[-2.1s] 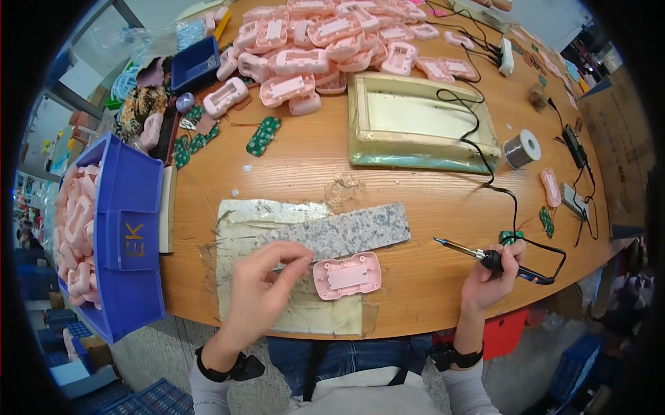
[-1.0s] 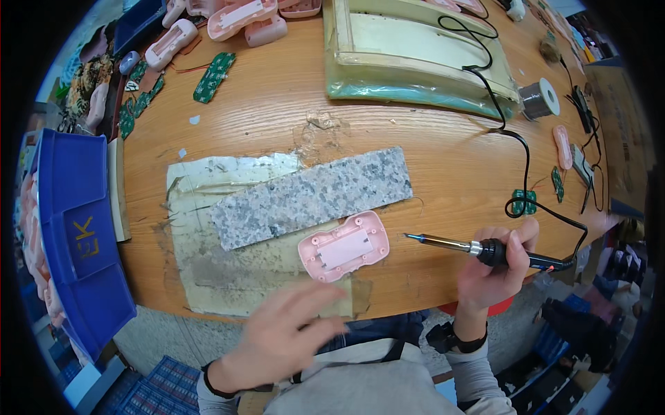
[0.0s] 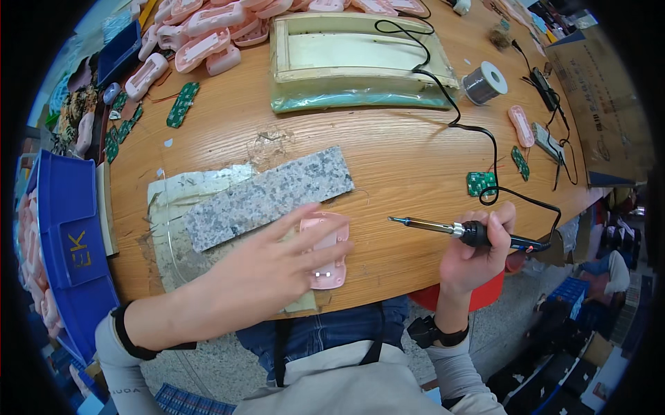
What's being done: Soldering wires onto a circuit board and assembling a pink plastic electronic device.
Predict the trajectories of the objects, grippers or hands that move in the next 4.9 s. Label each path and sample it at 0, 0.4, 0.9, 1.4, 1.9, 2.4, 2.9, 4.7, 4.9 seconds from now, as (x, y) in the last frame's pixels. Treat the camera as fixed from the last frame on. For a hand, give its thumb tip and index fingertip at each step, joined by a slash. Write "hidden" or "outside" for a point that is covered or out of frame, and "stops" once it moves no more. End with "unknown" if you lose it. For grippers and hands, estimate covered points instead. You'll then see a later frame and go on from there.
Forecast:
black soldering iron: (473, 233) (470, 225) (453, 217) (394, 238) (374, 248) (366, 245) (363, 245) (360, 250) (359, 250)
pink plastic shell: (324, 250) (307, 266) (277, 247) (284, 247) (285, 249) (284, 248) (281, 248) stops
thin solder wire strand: (173, 265) (173, 262) (173, 259) (173, 256) (175, 258) (175, 255) (174, 249) (174, 244) (174, 243)
left hand: (296, 286)/(313, 273) (310, 309)/(312, 298) (279, 287)/(275, 281) (283, 268)/(275, 261) (286, 270)/(277, 263) (282, 270)/(275, 266) (279, 271)/(273, 265) (274, 269)/(271, 261) unknown
right hand: (496, 216)/(494, 228) (491, 206)/(490, 221) (473, 197)/(475, 209) (410, 221)/(427, 223) (386, 247)/(404, 236) (371, 245)/(393, 229) (367, 241)/(391, 230) (362, 260)/(387, 236) (361, 257)/(386, 234)

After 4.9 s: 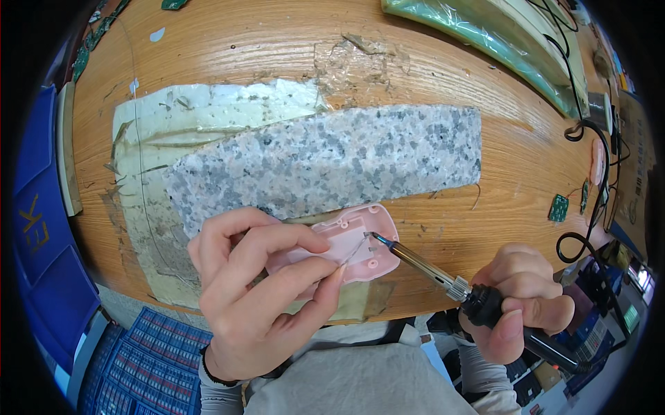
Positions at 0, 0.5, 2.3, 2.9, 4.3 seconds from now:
black soldering iron: (482, 306) (485, 305) (478, 316) (522, 306) (515, 291)
green circuit board with wires: (176, 4) (176, 4) (176, 4) (176, 4) (225, 18)
thin solder wire strand: (147, 225) (147, 222) (148, 218) (141, 168) hidden
right hand: (488, 325)/(524, 299) (489, 330)/(523, 302) (495, 344)/(512, 320) (544, 318)/(549, 303) (537, 281)/(536, 287)

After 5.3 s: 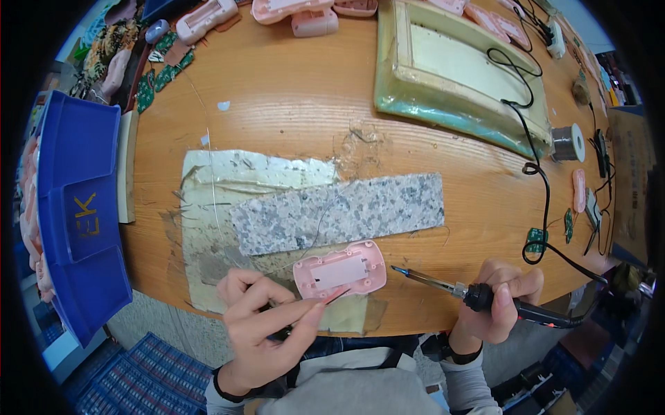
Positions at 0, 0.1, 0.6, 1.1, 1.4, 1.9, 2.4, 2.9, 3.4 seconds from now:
black soldering iron: (479, 297) (476, 298) (476, 294) (475, 292) (466, 298) (475, 295) (470, 295) (462, 296) (454, 296)
green circuit board with wires: (276, 325) (290, 321) (297, 315) (303, 310) (308, 301) (283, 275) (305, 302) (309, 296) (309, 295)
left hand: (313, 311)/(313, 303) (326, 311)/(328, 301) (330, 304)/(334, 293) (335, 297)/(335, 290) (341, 291)/(340, 286) (340, 302)/(340, 290) (340, 299)/(342, 293) (341, 294)/(342, 289) (339, 291)/(340, 286)
right hand: (503, 287)/(511, 293) (500, 290)/(509, 294) (498, 284)/(508, 289) (497, 282)/(509, 285) (486, 295)/(501, 293) (499, 287)/(509, 290) (493, 285)/(504, 287) (480, 294)/(496, 290) (472, 295)/(485, 292)

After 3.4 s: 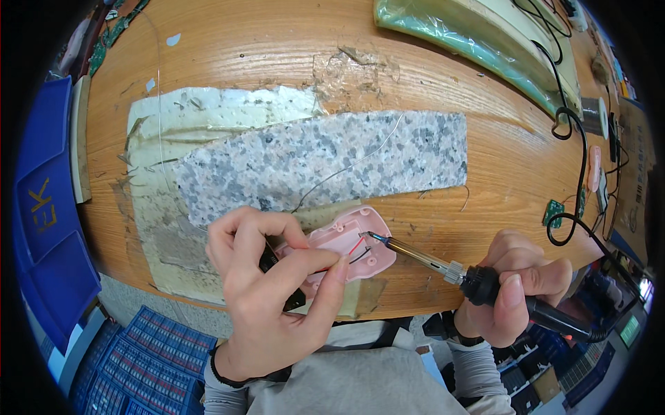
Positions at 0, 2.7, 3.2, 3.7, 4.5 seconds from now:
black soldering iron: (480, 285) (467, 316) (476, 314) (482, 310) (493, 294)
green circuit board with wires: (282, 280) (280, 278) (281, 278) (269, 265) (251, 244)
left hand: (325, 269)/(326, 263) (319, 267)/(313, 261) (320, 269)/(312, 261) unknown
right hand: (505, 288)/(518, 283) (474, 334)/(502, 320) (488, 332)/(514, 317) (487, 331)/(516, 308) (518, 291)/(525, 298)

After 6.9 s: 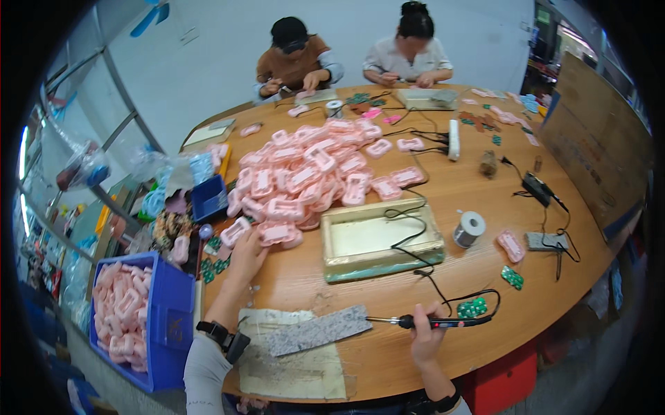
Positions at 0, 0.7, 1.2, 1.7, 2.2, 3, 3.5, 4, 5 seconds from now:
black soldering iron: (409, 322) (415, 317) (414, 320) (417, 313) (420, 317) (396, 349) (389, 352) (387, 351) (392, 353)
pink plastic shell: (276, 233) (291, 363) (334, 364) (336, 351) stops
thin solder wire strand: (259, 339) (259, 339) (259, 339) (259, 339) (254, 321) (250, 335) (251, 335) (256, 336) (257, 336)
left hand: (263, 250)/(262, 232) (321, 386)/(311, 383) (344, 385)/(336, 366) (334, 362)/(328, 345) (302, 327)/(298, 322) (339, 364)/(336, 355) (339, 365)/(337, 353) (335, 361)/(334, 354) (332, 367)/(330, 354)
right hand: (415, 307)/(421, 320) (426, 300)/(430, 314) (425, 302)/(429, 315) (431, 304)/(430, 310) (429, 302)/(432, 314) (402, 340)/(413, 343) (394, 348)/(401, 343) (391, 347)/(401, 342) (392, 354)/(406, 347)

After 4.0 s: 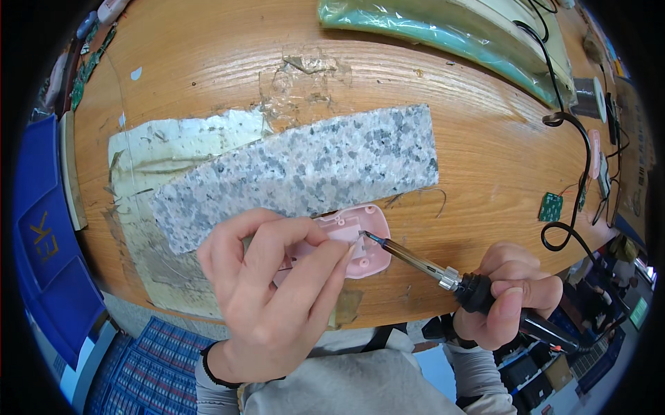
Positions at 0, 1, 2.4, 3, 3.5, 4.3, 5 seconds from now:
black soldering iron: (474, 293) (485, 304) (474, 302) (471, 311) (499, 312) (491, 280) (484, 284)
thin solder wire strand: (138, 202) (139, 206) (139, 202) (143, 203) (127, 193) (134, 131) hidden
left hand: (321, 261)/(325, 253) (315, 282)/(316, 262) (321, 269)/(320, 255) (319, 268)/(319, 256) (284, 242)/(284, 233) (100, 93)/(97, 77) (102, 66)/(93, 62)
right hand: (497, 297)/(508, 281) (498, 328)/(515, 301) (492, 319)/(510, 292) (482, 339)/(500, 308) (527, 329)/(523, 312) (507, 274)/(506, 281) (487, 268)/(487, 283)

